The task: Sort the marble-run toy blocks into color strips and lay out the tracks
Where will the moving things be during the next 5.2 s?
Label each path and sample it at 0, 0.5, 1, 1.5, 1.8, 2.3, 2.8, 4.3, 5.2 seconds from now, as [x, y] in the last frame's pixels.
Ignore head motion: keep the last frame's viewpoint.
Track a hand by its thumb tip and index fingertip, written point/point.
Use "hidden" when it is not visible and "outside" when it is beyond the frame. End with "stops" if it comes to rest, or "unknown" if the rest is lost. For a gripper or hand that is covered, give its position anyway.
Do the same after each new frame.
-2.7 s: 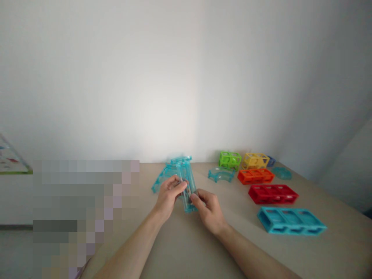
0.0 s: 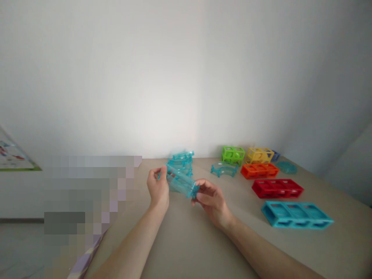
clear blue straight half-tube track: [181, 182] [181, 187] [181, 182] [181, 188] [181, 188] [182, 182] [183, 183] [203, 184] [230, 184]
clear blue straight half-tube track: [183, 180] [182, 183] [183, 179] [182, 184] [182, 185] [184, 180] [185, 181] [203, 181] [230, 181]
left hand: [166, 165]/[163, 169] [168, 165]/[166, 170] [168, 164]/[166, 170] [172, 165]/[168, 171] [174, 165]/[167, 171] [171, 167]/[168, 174] [171, 167]/[167, 176] [195, 187]/[188, 186] [204, 206]/[205, 205]
right hand: [197, 194]/[196, 186] [192, 203]/[195, 192] [196, 191]/[196, 178] [193, 201]/[195, 202] [194, 200]/[197, 203] [198, 197]/[197, 194] [197, 195]/[197, 195] [209, 192]/[200, 177] [219, 185]/[213, 177]

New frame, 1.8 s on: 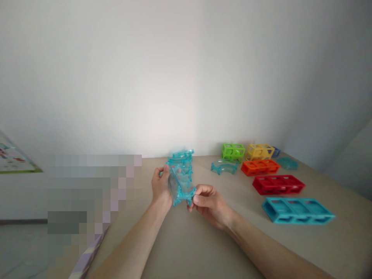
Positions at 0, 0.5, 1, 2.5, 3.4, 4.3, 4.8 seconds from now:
clear blue straight half-tube track: [181, 187] [182, 180] [183, 181] [203, 182] [230, 182] stops
clear blue straight half-tube track: [182, 184] [183, 178] [184, 179] [203, 179] [230, 179] stops
left hand: [173, 164]/[167, 170] [170, 165]/[167, 173] [171, 166]/[167, 174] [195, 185]/[187, 185] [204, 204]/[205, 202] [196, 188]/[198, 191] [182, 184]/[185, 181]
right hand: [193, 199]/[197, 201] [197, 195]/[197, 192] [197, 193]/[197, 193] [209, 190]/[200, 175] [219, 182]/[213, 175] [220, 178]/[208, 171] [192, 195]/[183, 184]

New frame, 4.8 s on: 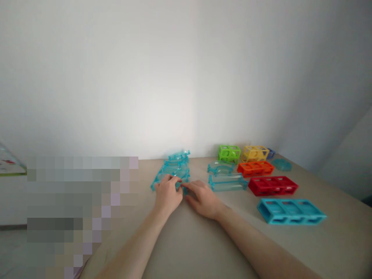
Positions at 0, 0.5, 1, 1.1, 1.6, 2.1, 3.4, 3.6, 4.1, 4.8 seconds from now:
clear blue straight half-tube track: [158, 177] hidden hidden hidden [152, 186] [150, 191] [157, 204] stops
clear blue wavy half-tube track: [179, 192] [179, 192] [179, 192] [179, 192] [177, 196] [176, 201] [181, 207] [181, 188] [173, 186] [175, 186]
clear blue curved half-tube track: hidden hidden hidden hidden hidden hidden [162, 168] [162, 167] [160, 163] [188, 168]
left hand: [178, 186]/[182, 183] [173, 182]/[170, 176] [168, 176]/[166, 172] [166, 177]/[165, 171] [179, 186]/[180, 184] [172, 183]/[177, 179] [166, 178]/[166, 181] [158, 176]/[159, 168] [150, 170]/[151, 171] [173, 174]/[174, 175]
right hand: [188, 197]/[180, 186] [189, 194]/[190, 195] [190, 194]/[192, 197] [190, 194]/[192, 197] [186, 199]/[188, 202] [188, 201]/[182, 186] [193, 184]/[191, 184] [196, 179]/[195, 179] [189, 186]/[189, 181] [185, 187]/[189, 177]

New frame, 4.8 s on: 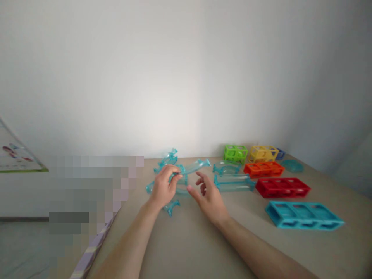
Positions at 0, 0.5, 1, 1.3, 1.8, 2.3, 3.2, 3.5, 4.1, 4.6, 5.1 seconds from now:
clear blue curved half-tube track: [194, 167] [204, 179] [200, 184] [198, 186] [194, 189] [193, 190] [203, 181] [201, 191] [201, 193] [193, 186] [182, 176]
clear blue curved half-tube track: [171, 171] [171, 171] [171, 170] [169, 171] [167, 173] [163, 168] [178, 186] [183, 187] [194, 193] [187, 186] [179, 178]
left hand: [179, 173]/[179, 174] [170, 172]/[171, 169] [169, 177]/[170, 182] [169, 178]/[168, 180] [171, 179]/[168, 180] [160, 164]/[166, 167] [178, 165]/[189, 170] [176, 166]/[195, 175] [192, 179]/[199, 181] [185, 168]/[184, 170] [178, 168]/[169, 163]
right hand: [190, 187]/[194, 176] [201, 179]/[197, 178] [197, 181]/[194, 184] [194, 181]/[192, 189] [191, 183]/[190, 193] [189, 185]/[185, 187] [204, 177]/[199, 177] [204, 176]/[199, 193] [202, 177]/[200, 194] [200, 178]/[200, 198] [190, 185]/[188, 194]

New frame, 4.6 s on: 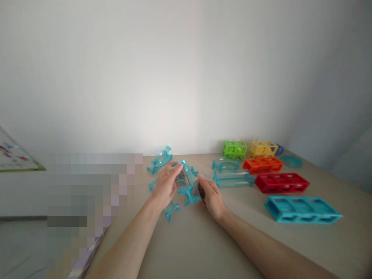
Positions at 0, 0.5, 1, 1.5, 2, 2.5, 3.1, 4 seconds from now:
clear blue curved half-tube track: [192, 183] [181, 173] [183, 175] [187, 170] [190, 165] [193, 185] [222, 201] [238, 199]
clear blue curved half-tube track: [187, 183] [178, 174] [179, 177] [185, 174] [189, 170] [191, 190] [222, 205] [238, 203]
left hand: [184, 164]/[183, 167] [177, 164]/[168, 159] [185, 176]/[170, 163] [182, 173]/[169, 163] [182, 171]/[172, 169] [196, 192]/[191, 182] [186, 184]/[183, 192] [186, 183]/[182, 192]
right hand: [199, 174]/[199, 194] [190, 181]/[187, 191] [187, 185]/[185, 188] [192, 181]/[197, 180] [198, 179]/[208, 166] [203, 192]/[188, 172] [216, 203]/[205, 193] [213, 196]/[210, 197]

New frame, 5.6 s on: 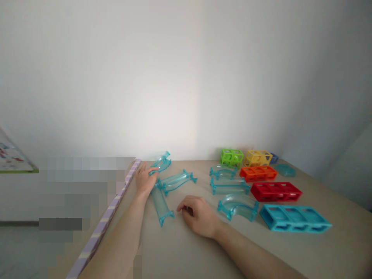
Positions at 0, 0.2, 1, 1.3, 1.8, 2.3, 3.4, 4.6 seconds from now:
clear blue curved half-tube track: [161, 160] [158, 159] [144, 154] [142, 159] [143, 156] [187, 185] [181, 231] [203, 202]
clear blue curved half-tube track: hidden hidden hidden hidden hidden [143, 165] [141, 158] [192, 200]
clear blue straight half-tube track: [161, 168] [161, 168] [151, 158] [157, 167] stops
right hand: [187, 212]/[177, 213] [186, 211]/[177, 213] [185, 211]/[176, 211] [185, 213]/[175, 214] [184, 212]/[175, 212] [194, 191]/[190, 181] [172, 216]/[165, 210] [200, 184]/[198, 192]

